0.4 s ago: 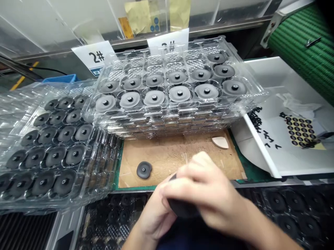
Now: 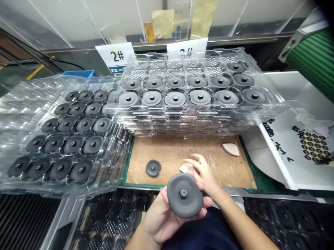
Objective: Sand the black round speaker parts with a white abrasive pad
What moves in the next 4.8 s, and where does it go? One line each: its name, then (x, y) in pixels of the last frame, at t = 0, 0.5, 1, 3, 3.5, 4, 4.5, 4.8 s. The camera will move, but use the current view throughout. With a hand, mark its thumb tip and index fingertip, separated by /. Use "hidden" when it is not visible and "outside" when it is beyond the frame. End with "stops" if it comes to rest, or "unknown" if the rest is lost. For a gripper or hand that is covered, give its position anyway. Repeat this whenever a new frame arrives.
black round speaker part: (184, 195) (183, 187) (187, 189) (216, 66) stops
black round speaker part: hidden hidden hidden outside (315, 136) (212, 165) (158, 181) (166, 178)
white triangular abrasive pad: (185, 168) (186, 169) (186, 169) (186, 169) (186, 169) (186, 169) (179, 173) (161, 181)
left hand: (169, 188)/(193, 178) (185, 206)/(157, 178) (181, 188)/(186, 192) unknown
right hand: (191, 165)/(184, 162) (195, 183)/(193, 166) (202, 183)/(196, 192) outside (312, 149)/(285, 121) unknown

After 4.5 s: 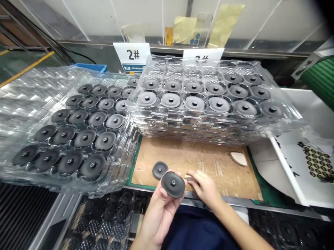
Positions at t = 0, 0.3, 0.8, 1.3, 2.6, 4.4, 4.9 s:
black round speaker part: (173, 184) (184, 181) (215, 196) hidden (213, 188) (237, 210) (234, 212)
white triangular abrasive pad: (188, 177) (184, 185) (236, 195) (229, 184) (216, 168) (257, 222) (243, 187)
left hand: (164, 187)/(172, 173) (181, 187)/(180, 169) (212, 199)/(208, 173) unknown
right hand: (191, 177)/(187, 174) (194, 184)/(183, 176) (234, 199)/(220, 193) (249, 188)/(228, 182) (228, 182)/(215, 177) (282, 225)/(258, 216) (253, 198)/(229, 195)

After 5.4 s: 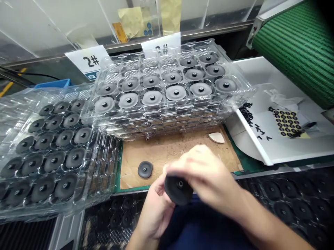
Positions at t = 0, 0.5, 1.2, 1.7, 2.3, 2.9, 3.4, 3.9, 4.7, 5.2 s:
black round speaker part: (179, 187) (167, 172) (176, 182) (174, 181) (170, 180) (174, 181) (186, 191) (185, 205) (181, 207) (178, 199)
white triangular abrasive pad: (168, 169) (190, 167) (172, 172) (177, 177) (199, 168) (176, 194) (198, 186) (164, 188) (160, 198) (163, 199)
left hand: (176, 188)/(176, 171) (160, 178)/(164, 158) (177, 180)/(175, 161) unknown
right hand: (181, 174)/(169, 176) (188, 168)/(182, 165) (178, 175)/(167, 176) (190, 174)/(176, 178) (196, 173)/(194, 165) (181, 194)/(166, 187) (204, 189)/(188, 185) (183, 179)/(168, 182) (182, 204)/(163, 209) (183, 202)/(165, 199)

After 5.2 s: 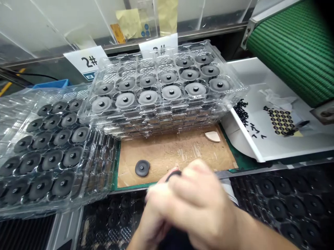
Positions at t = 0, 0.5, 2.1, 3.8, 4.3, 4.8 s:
black round speaker part: (170, 193) (167, 186) (166, 193) (157, 185) (152, 182) (165, 186)
white triangular abrasive pad: (154, 191) (180, 157) (148, 182) (179, 170) (157, 200) (165, 173)
right hand: (172, 193)/(157, 192) (186, 160)/(173, 159) (169, 176)/(156, 182) (183, 169)/(179, 168) (158, 196)/(146, 196) (175, 183)/(164, 181)

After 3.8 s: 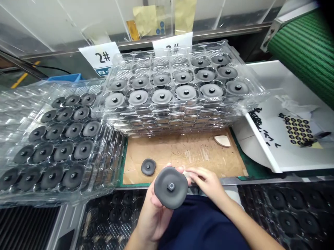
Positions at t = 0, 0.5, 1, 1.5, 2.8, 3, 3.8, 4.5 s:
black round speaker part: (171, 187) (165, 184) (180, 190) hidden (183, 190) (184, 204) (209, 176) (210, 193)
white triangular abrasive pad: (188, 173) (177, 205) (185, 177) (172, 171) (191, 176) (200, 158) (206, 163) (219, 169)
left hand: (155, 199)/(168, 169) (172, 192)/(166, 165) (172, 208)/(174, 168) unknown
right hand: (192, 172)/(187, 171) (176, 200)/(162, 198) (195, 189)/(181, 184) (184, 175)/(169, 175) (207, 186)/(189, 186) (204, 162)/(193, 158) (212, 167)/(206, 157) (220, 201)/(214, 190)

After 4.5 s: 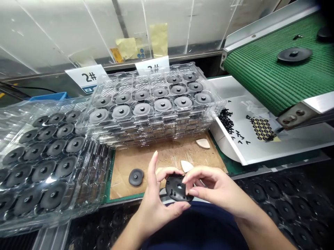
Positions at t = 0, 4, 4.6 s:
black round speaker part: (294, 54) outside (157, 182)
left hand: (188, 204)/(157, 154) outside/(136, 211) (147, 189)/(149, 170)
right hand: (187, 193)/(183, 185) outside/(134, 228) (186, 169)/(187, 163)

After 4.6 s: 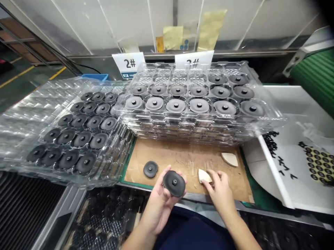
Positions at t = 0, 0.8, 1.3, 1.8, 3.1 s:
black round speaker part: (174, 183) (180, 170) (186, 179) (181, 198) (178, 189)
white triangular abrasive pad: (204, 176) (178, 171) (201, 184) (176, 195) (173, 167)
left hand: (168, 190)/(169, 168) (175, 178)/(181, 164) (182, 189)/(186, 168) (182, 199)/(190, 178) (176, 195)/(179, 177)
right hand: (204, 179)/(205, 172) (186, 174)/(176, 165) (202, 187)/(190, 181) (190, 197)/(172, 204) (181, 176)/(172, 171)

